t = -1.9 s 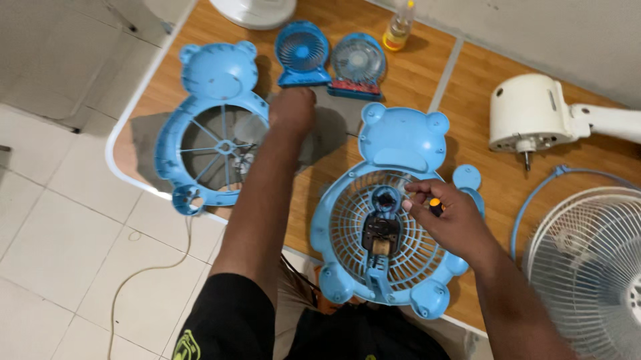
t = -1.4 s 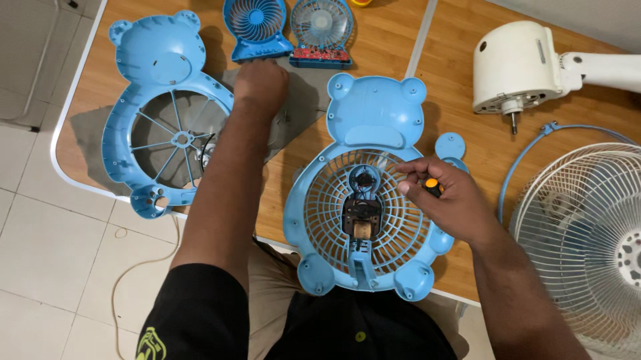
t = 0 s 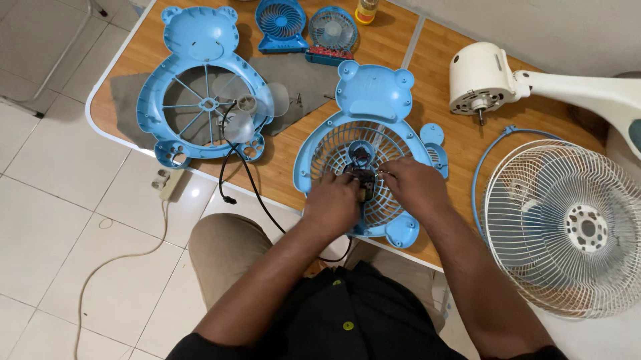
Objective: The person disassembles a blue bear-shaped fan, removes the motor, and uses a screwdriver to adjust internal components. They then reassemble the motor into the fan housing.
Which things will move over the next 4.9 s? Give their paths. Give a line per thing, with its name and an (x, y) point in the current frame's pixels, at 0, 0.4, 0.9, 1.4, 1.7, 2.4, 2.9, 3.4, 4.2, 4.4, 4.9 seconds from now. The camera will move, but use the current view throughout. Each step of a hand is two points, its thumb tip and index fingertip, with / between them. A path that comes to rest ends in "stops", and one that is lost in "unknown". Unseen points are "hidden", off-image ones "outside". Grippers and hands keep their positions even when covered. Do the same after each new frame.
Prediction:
orange and black screwdriver: hidden hidden hidden hidden (403, 151) (389, 163) (389, 164) (380, 170) (379, 170) (381, 168) (393, 165)
left hand: (352, 198)/(355, 183) (353, 207)/(355, 185) (353, 208)/(352, 187) (352, 207)/(352, 189) (353, 206)/(351, 187) (352, 208)/(350, 189) (351, 206)/(351, 184) (351, 205)/(350, 183) (354, 207)/(352, 185) (356, 203)/(360, 186) (365, 198)/(376, 177)
right hand: (381, 177)/(381, 170) (374, 179)/(379, 177) (375, 179)/(378, 177) (373, 182)/(378, 175) (395, 158)/(388, 140) (392, 154)/(392, 140) (392, 155)/(392, 141) (377, 171)/(372, 152) (374, 165)/(382, 152) (381, 169)/(383, 144) (396, 168)/(399, 142)

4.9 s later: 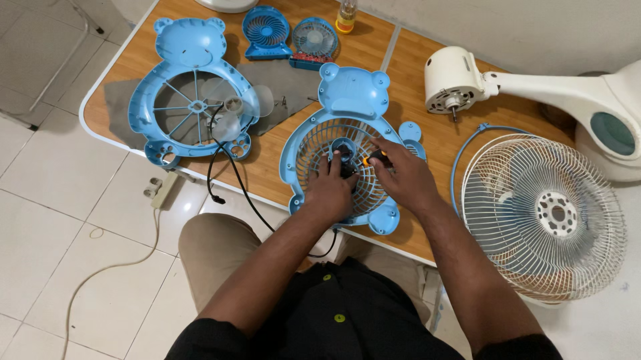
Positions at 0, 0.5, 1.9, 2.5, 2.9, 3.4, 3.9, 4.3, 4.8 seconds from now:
orange and black screwdriver: (370, 160) (367, 163) (356, 165) stops
left hand: (348, 195)/(357, 176) (348, 201)/(355, 174) (335, 201)/(338, 174) stops
right hand: (372, 162)/(375, 139) (367, 166)/(368, 143) (353, 161)/(368, 157) (351, 160)/(368, 152) (352, 160)/(363, 148) (352, 158)/(370, 153) (353, 164)/(365, 150) stops

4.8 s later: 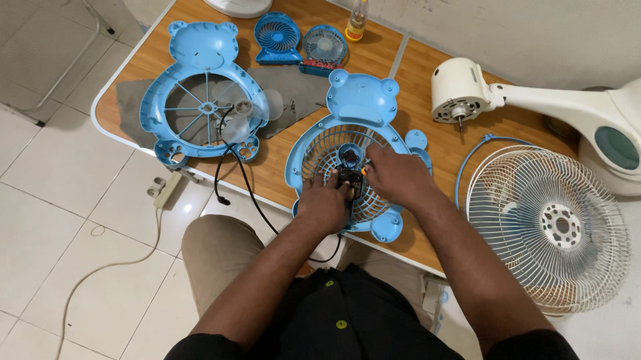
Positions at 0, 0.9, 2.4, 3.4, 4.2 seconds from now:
left hand: (342, 208)/(346, 180) (342, 208)/(345, 181) (315, 187)/(287, 149) (348, 187)/(347, 176) (352, 185)/(352, 172)
right hand: (364, 167)/(372, 154) (366, 172)/(380, 162) (368, 175)/(383, 167) (374, 173)/(376, 168) (363, 171)/(377, 167)

